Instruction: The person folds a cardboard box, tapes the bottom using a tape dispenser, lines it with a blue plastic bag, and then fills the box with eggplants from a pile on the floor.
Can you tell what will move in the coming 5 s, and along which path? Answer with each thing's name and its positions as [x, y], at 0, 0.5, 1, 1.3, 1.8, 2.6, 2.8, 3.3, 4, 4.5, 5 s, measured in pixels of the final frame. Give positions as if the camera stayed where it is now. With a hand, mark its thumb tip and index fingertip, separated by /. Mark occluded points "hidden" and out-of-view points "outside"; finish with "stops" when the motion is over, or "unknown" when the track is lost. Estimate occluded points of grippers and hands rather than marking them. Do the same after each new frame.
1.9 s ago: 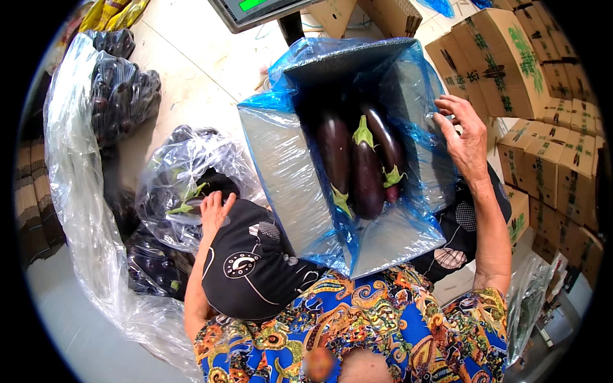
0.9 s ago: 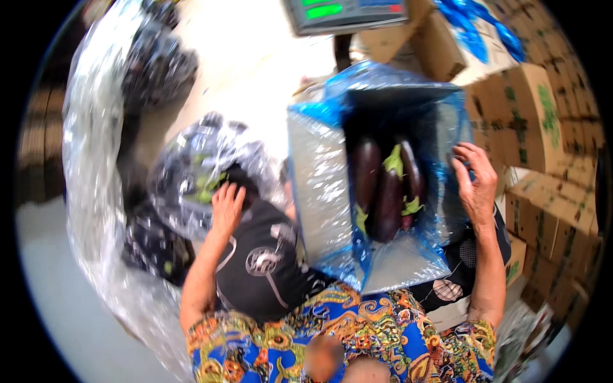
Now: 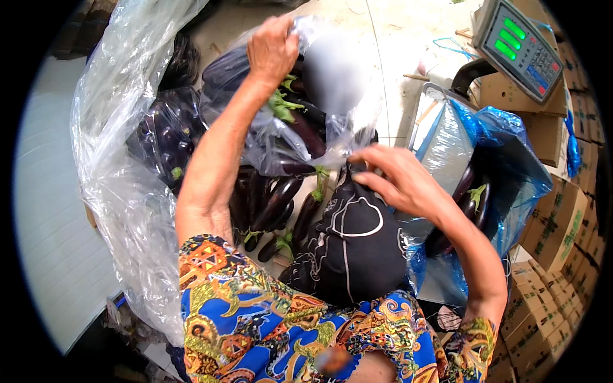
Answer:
clear plastic bag of eggplants: [278, 101] [270, 109] [271, 108] [255, 111] [257, 113] [305, 92] stops
slender purple eggplant: [465, 215] [465, 215] [465, 215] [465, 215] [465, 215] [465, 215] [465, 215] [465, 215] [440, 205] [470, 247] [463, 251]
plump purple eggplant: hidden hidden hidden [234, 124] [234, 124] [269, 167] [253, 155] [334, 111] [458, 181] [420, 184] [420, 187]
left hand: [292, 30]/[291, 25] [292, 81]/[304, 58] [251, 88]/[234, 57] [182, 135]/[188, 114] [219, 116]/[210, 96] [264, 185]/[258, 155] [227, 136]/[258, 134] [312, 84]/[327, 79] [458, 168]/[437, 135] [428, 185]/[421, 137] [434, 192]/[427, 139]
right hand: [362, 179]/[358, 159] [372, 97]/[388, 65] [362, 119]/[355, 106] [336, 120]/[332, 113] [313, 109]/[314, 74] [482, 178]/[481, 171] [454, 167]/[468, 153] [442, 157]/[455, 147] [477, 181]/[462, 178] [518, 191]/[503, 197] [503, 193]/[488, 198]

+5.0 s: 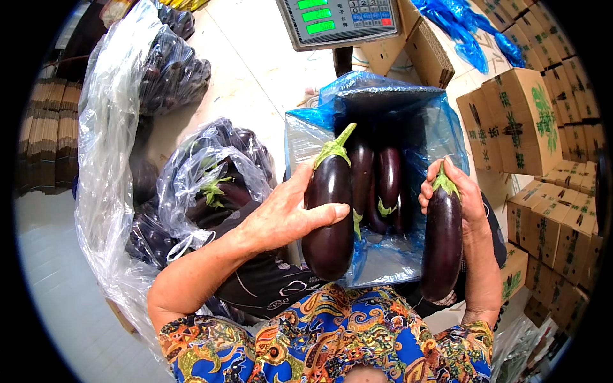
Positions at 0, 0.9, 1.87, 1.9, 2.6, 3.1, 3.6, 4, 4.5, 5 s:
slender purple eggplant: [442, 237] hidden hidden hidden [272, 153] [213, 210] hidden hidden hidden [266, 218]
plump purple eggplant: [329, 213] [334, 207] [383, 207] stops
left hand: [345, 210]/[331, 159] [351, 203]/[330, 153] [381, 191]/[377, 158] [381, 190]/[375, 159] [269, 187]/[273, 133] [230, 207]/[228, 198] [226, 220]/[226, 210] [238, 217]/[240, 207] [243, 221]/[245, 211] [271, 227]/[258, 210]
right hand: [450, 156]/[433, 174] [397, 200]/[382, 188] [411, 201]/[411, 194] [410, 201]/[411, 194] [448, 135]/[433, 126] [463, 173]/[472, 162] [463, 177]/[479, 160] [454, 179]/[460, 159] [415, 215]/[412, 199] [367, 206]/[360, 192]

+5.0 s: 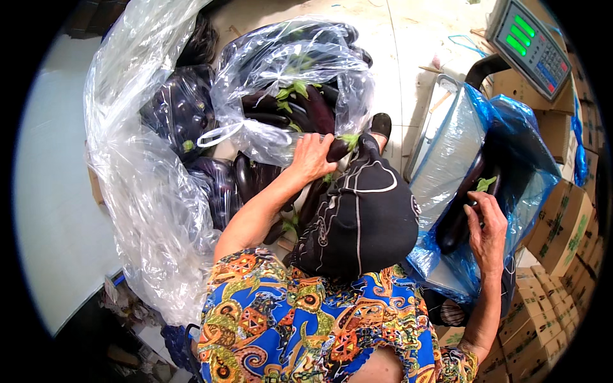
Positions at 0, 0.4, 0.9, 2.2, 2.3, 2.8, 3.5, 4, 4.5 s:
plump purple eggplant: [460, 220] [460, 220] [460, 220] [485, 204] [491, 208] [508, 239] [510, 246] [514, 234] [510, 226]
long curved purple eggplant: [261, 101] [261, 101] [265, 103] [270, 164] [258, 130] [459, 192] [467, 188] stops
left hand: [332, 162]/[330, 138] [276, 101]/[280, 84] [277, 111]/[279, 92] [223, 139]/[245, 76] [192, 71]/[227, 24] [508, 149]/[503, 134] [503, 208]/[498, 185] [506, 252]/[510, 194] [498, 248]/[507, 188]
right hand: [469, 210]/[472, 196] [461, 211]/[462, 197] [490, 210]/[494, 199] [512, 194]/[507, 181] [523, 198]/[515, 184] [537, 212]/[525, 194] [536, 222]/[525, 199] [544, 224]/[534, 193] [537, 220]/[526, 188]

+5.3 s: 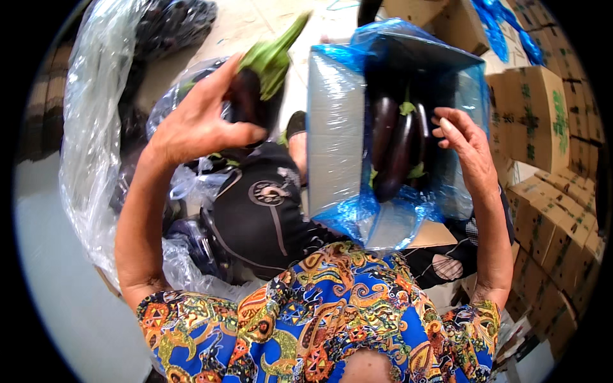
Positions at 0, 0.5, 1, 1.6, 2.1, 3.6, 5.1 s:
clear plastic bag of eggplants: [187, 105] [187, 105] [175, 137] [151, 148] [168, 146] [207, 105] [207, 105]
plump purple eggplant: [254, 105] [238, 182] [215, 176] [215, 176] [215, 176] [215, 176] hidden
long curved purple eggplant: [397, 155] [397, 155] [397, 155] [397, 155] hidden hidden [410, 164]
dark purple eggplant: hidden hidden hidden hidden [169, 164] [169, 164] [216, 167]
left hand: [256, 133]/[264, 68] [260, 192]/[245, 166] [182, 93]/[178, 81] [149, 91]/[165, 73] [157, 163]/[156, 165] [208, 184]/[206, 175] [204, 188]/[204, 171]
right hand: [446, 122]/[436, 114] [411, 116]/[422, 92] [419, 118]/[431, 88] [242, 146]/[232, 129] [194, 89]/[193, 65] [225, 121]/[214, 106] [415, 134]/[423, 114]

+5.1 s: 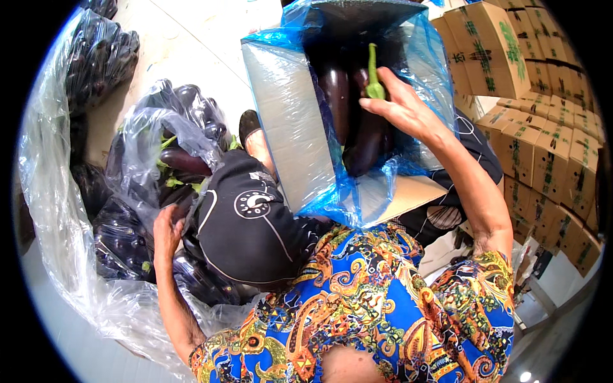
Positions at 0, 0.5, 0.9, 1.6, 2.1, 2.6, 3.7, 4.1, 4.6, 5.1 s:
long curved purple eggplant: [369, 136] [420, 102] [329, 47] [163, 189] [162, 182] [168, 186] [199, 172] [193, 175] [207, 175] [232, 189]
glossy purple eggplant: [361, 79] [361, 79] [362, 97] [379, 98] [394, 80] [390, 94] [362, 97] stops
left hand: [179, 222]/[174, 205] [306, 145]/[296, 30] [326, 99]/[317, 44] [171, 211]/[170, 172] [174, 202]/[167, 166] [176, 207]/[174, 171] [205, 194]/[199, 162] [205, 198]/[198, 160] [221, 198]/[216, 168] [239, 201]/[230, 182]
right hand: [365, 104]/[369, 81] [495, 69]/[486, 52] [373, 79]/[376, 67] [413, 124]/[396, 102] [430, 112]/[417, 84] [425, 125]/[413, 97] [390, 129]/[385, 112] [382, 144]/[377, 125] [378, 152]/[374, 137] [383, 155]/[377, 145]

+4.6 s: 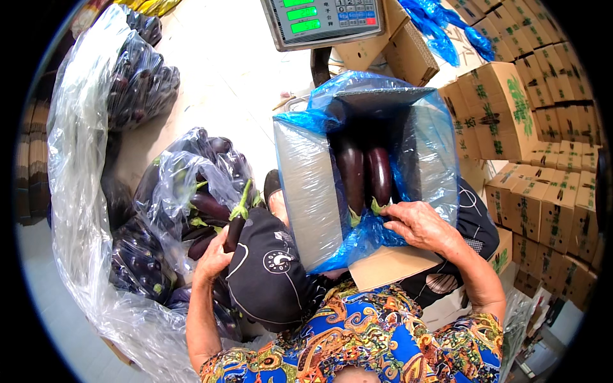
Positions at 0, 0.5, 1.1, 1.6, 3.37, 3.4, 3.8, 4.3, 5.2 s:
clear plastic bag of eggplants: [192, 190] [192, 190] [192, 190] [192, 190] [174, 212] [174, 210] [176, 208] [178, 198] [197, 205]
long curved purple eggplant: [235, 230] [252, 243] hidden hidden [255, 265] [255, 265] [255, 265] [255, 265] hidden
large dark eggplant: hidden hidden hidden hidden [197, 165] [197, 165] [197, 165] [176, 179] [124, 223]
left hand: [245, 251]/[242, 224] [258, 255]/[251, 236] [253, 249]/[249, 238] [250, 247]/[246, 238] [182, 180]/[170, 160] [186, 180]/[174, 161] [212, 215]/[204, 210] [227, 157]/[232, 143] [106, 242]/[84, 211]
right hand: [389, 226]/[386, 212] [393, 226]/[389, 218] [386, 251]/[381, 234] [387, 238]/[385, 224] [215, 161]/[212, 154] [216, 158]/[211, 148] [207, 181]/[175, 155] [222, 176]/[189, 145] [253, 196]/[238, 185]

